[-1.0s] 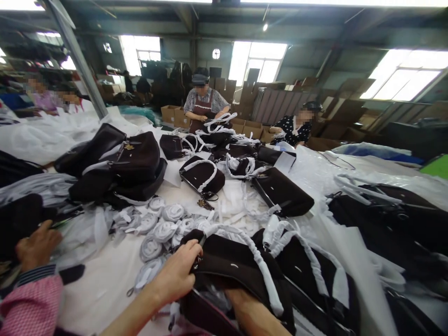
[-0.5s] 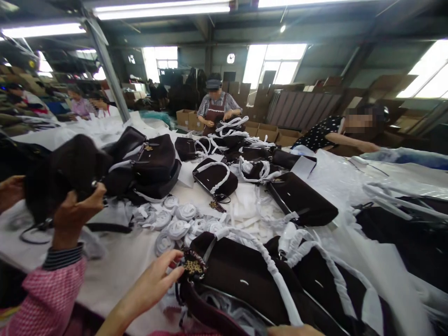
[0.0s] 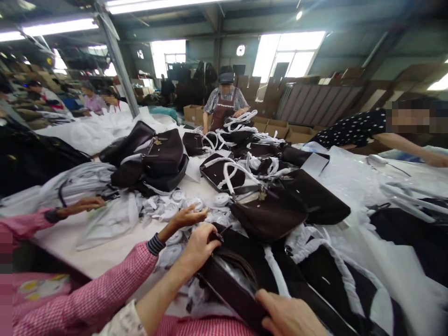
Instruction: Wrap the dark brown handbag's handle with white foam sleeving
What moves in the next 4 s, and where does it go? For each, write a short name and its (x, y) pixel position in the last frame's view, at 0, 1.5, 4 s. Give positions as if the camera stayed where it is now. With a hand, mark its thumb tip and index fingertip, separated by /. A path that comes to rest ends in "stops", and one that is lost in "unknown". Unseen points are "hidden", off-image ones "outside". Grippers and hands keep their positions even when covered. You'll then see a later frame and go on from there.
dark brown handbag with foam-wrapped handles: (245, 280) (244, 271) (257, 286)
left hand: (217, 241)/(217, 238) (202, 278)/(205, 233) (259, 320)/(256, 304)
right hand: (272, 298)/(266, 300) (231, 277)/(226, 281) (273, 237)/(272, 239)

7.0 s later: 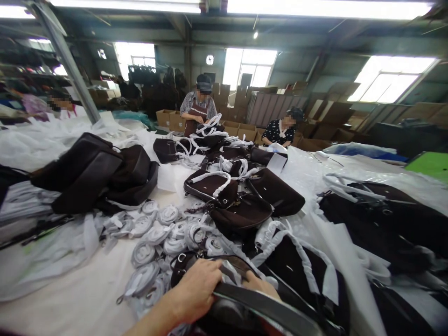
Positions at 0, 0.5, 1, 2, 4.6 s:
dark brown handbag with foam-wrapped handles: (234, 299) (235, 291) (235, 285) (201, 293) (228, 298)
left hand: (215, 292)/(224, 287) (220, 297)/(226, 282) (226, 290)/(227, 271) (163, 267)/(164, 268) (195, 313)/(179, 331)

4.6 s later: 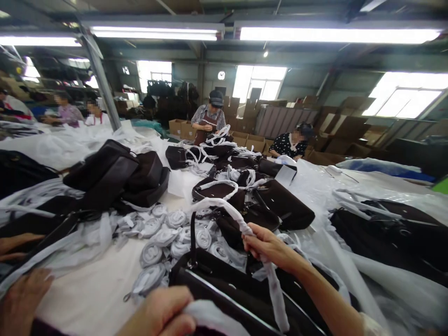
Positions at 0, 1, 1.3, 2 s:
left hand: (206, 302)/(190, 319) (230, 238)/(224, 246) (227, 256)/(220, 256) (234, 232)/(242, 220)
right hand: (240, 238)/(245, 244) (263, 279)/(272, 273) (257, 260)/(270, 262) (273, 257)/(280, 258)

